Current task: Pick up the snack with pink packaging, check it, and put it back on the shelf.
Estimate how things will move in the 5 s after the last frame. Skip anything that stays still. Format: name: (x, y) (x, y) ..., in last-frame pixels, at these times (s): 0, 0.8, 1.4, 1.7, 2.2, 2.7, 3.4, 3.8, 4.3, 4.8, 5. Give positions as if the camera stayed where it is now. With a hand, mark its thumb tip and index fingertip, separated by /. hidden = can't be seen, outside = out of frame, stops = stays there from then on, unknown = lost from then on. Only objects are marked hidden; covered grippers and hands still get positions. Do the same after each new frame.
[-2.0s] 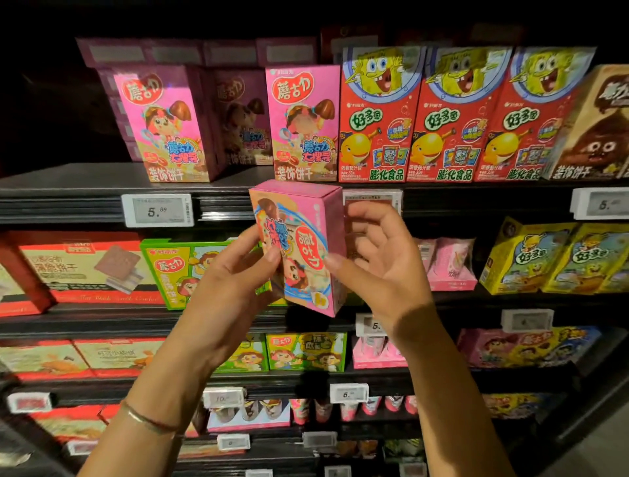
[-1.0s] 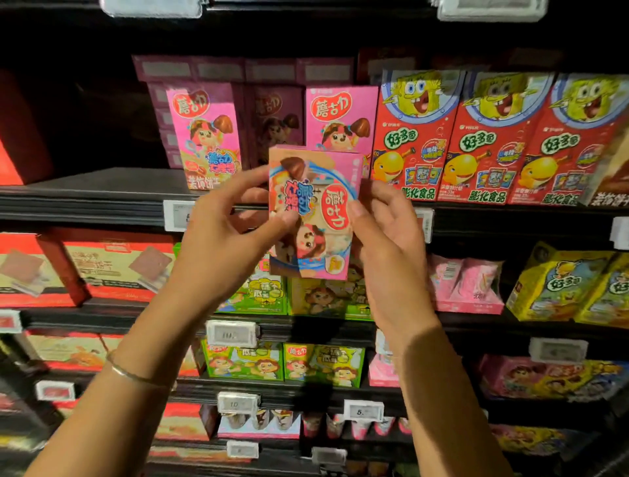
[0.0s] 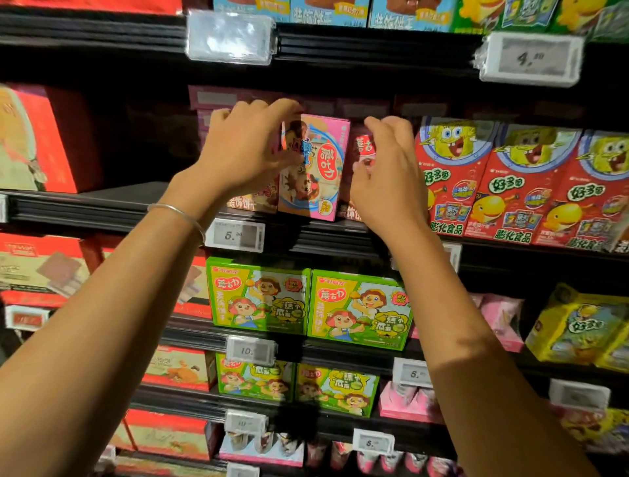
pink biscuit box: (313, 167) (309, 170) (312, 170) (310, 170) (311, 168) (311, 181) stops
pink biscuit box: (361, 177) (365, 177) (369, 177) (367, 177) (392, 173) (370, 256) (349, 234) (321, 364) (297, 417) outside outside
left hand: (299, 154)/(294, 106) (295, 144)/(289, 120) (293, 121)/(299, 117) (290, 119)/(296, 113) (309, 129)/(289, 115) (345, 263)/(347, 253) (344, 254)/(340, 253) (288, 350)/(298, 318) (296, 418)/(296, 375) outside/(269, 470) outside
right hand: (359, 160)/(372, 116) (352, 149)/(360, 115) (361, 146)/(368, 118) (361, 143)/(365, 117) (405, 130)/(419, 109) (383, 202)/(393, 196) (403, 238)/(370, 244) (357, 350)/(333, 343) (301, 458)/(304, 414) outside outside

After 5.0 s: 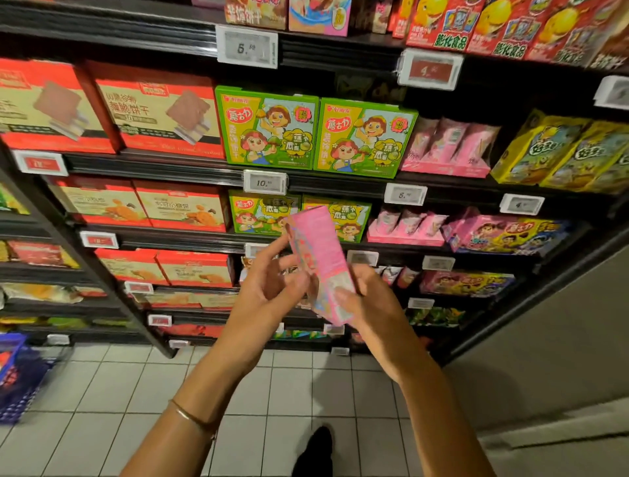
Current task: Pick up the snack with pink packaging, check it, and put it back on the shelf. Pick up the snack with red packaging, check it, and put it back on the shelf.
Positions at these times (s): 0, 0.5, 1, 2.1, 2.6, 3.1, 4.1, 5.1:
pink biscuit box: (320, 265) (323, 269) (319, 278) (332, 263) (337, 232) (369, 73) outside outside
left hand: (306, 274)/(297, 239) (304, 281)/(299, 253) (342, 318)/(314, 227) (271, 253)/(341, 293) (309, 251)/(309, 223) (318, 68)/(356, 119) outside outside
right hand: (327, 289)/(326, 267) (366, 267)/(329, 269) (319, 319)/(329, 253) (394, 248)/(365, 266) (395, 207)/(373, 196) (408, 43)/(421, 5) outside outside

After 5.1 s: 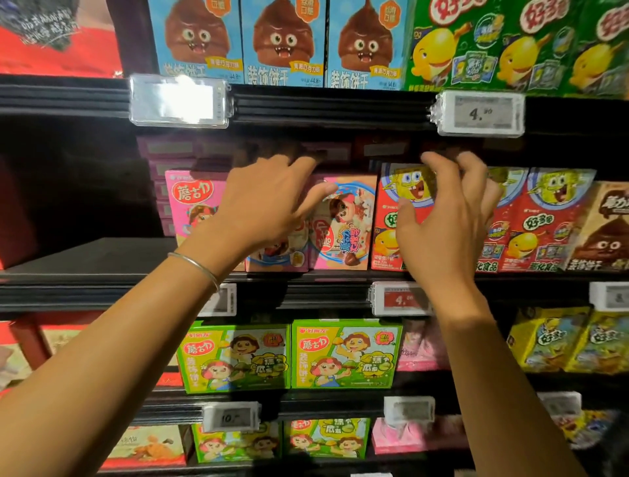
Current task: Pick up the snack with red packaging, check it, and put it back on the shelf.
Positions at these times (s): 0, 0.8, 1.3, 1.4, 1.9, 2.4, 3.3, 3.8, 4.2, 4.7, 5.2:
red SpongeBob snack box: (401, 216) (416, 218) (436, 245) (435, 274) (368, 395) outside outside outside outside outside outside
left hand: (335, 186)/(307, 163) (337, 184)/(305, 167) (342, 217)/(328, 185) (378, 273)/(363, 234) (316, 413)/(323, 402) outside outside outside outside outside outside/(435, 472)
right hand: (406, 199)/(427, 158) (414, 222)/(439, 181) (450, 229)/(496, 183) (456, 246)/(497, 206) (450, 407)/(443, 403) outside outside outside outside outside/(490, 476) (493, 434)/(465, 430)

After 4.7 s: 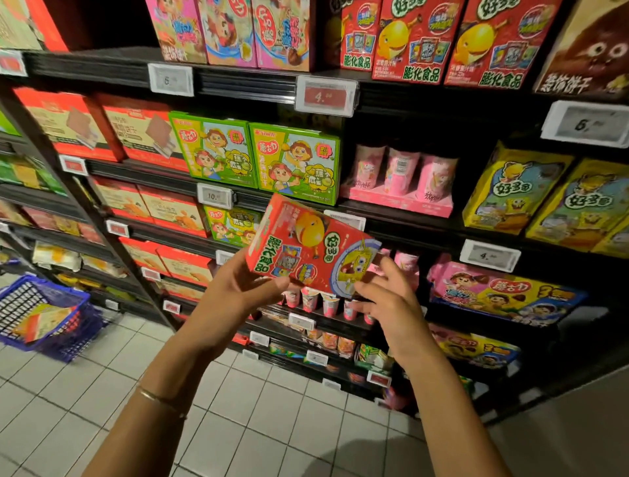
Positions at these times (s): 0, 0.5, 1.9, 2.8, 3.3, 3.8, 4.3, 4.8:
red SpongeBob snack box: (313, 247) (309, 245) outside outside outside stops
red SpongeBob snack box: (415, 37) (415, 37) (415, 37) (415, 37) (415, 37) (415, 37) (420, 7) outside
left hand: (287, 283)/(283, 251) (287, 248)/(285, 212) (297, 20)/outside (267, 4)/outside (286, 15)/outside outside outside outside
right hand: (355, 283)/(355, 254) (358, 216)/(347, 217) outside outside outside outside outside outside

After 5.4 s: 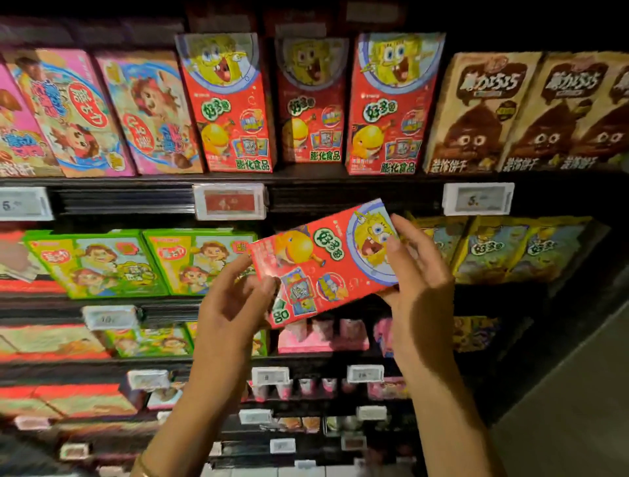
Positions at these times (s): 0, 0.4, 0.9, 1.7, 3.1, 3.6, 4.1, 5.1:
red SpongeBob snack box: (326, 263) (301, 374) outside outside outside (258, 434) (252, 266) (306, 105)
left hand: (271, 283)/(266, 257) (220, 320)/(274, 336) (182, 433)/outside outside (151, 421)/(189, 444) (166, 454)/(212, 414) (225, 325)/(147, 286) (280, 80)/(273, 12)
right hand: (388, 239)/(389, 218) (365, 343)/(356, 345) outside/(317, 424) outside/(316, 439) outside outside/(274, 452) (269, 330)/(343, 264) (331, 76)/(342, 17)

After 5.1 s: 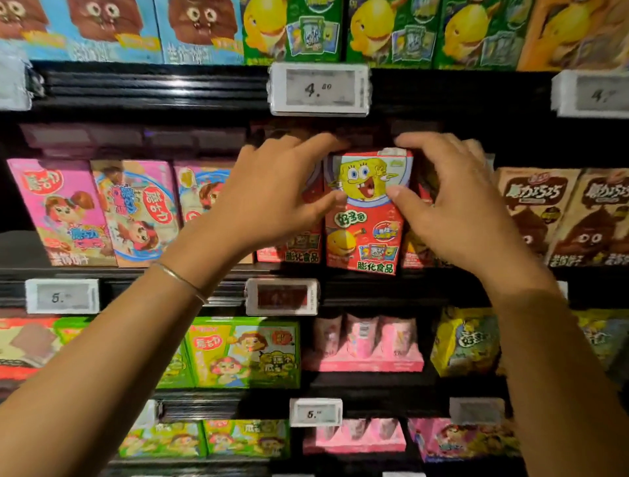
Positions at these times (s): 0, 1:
right hand: (391, 187)/(400, 140) (417, 180)/(428, 139)

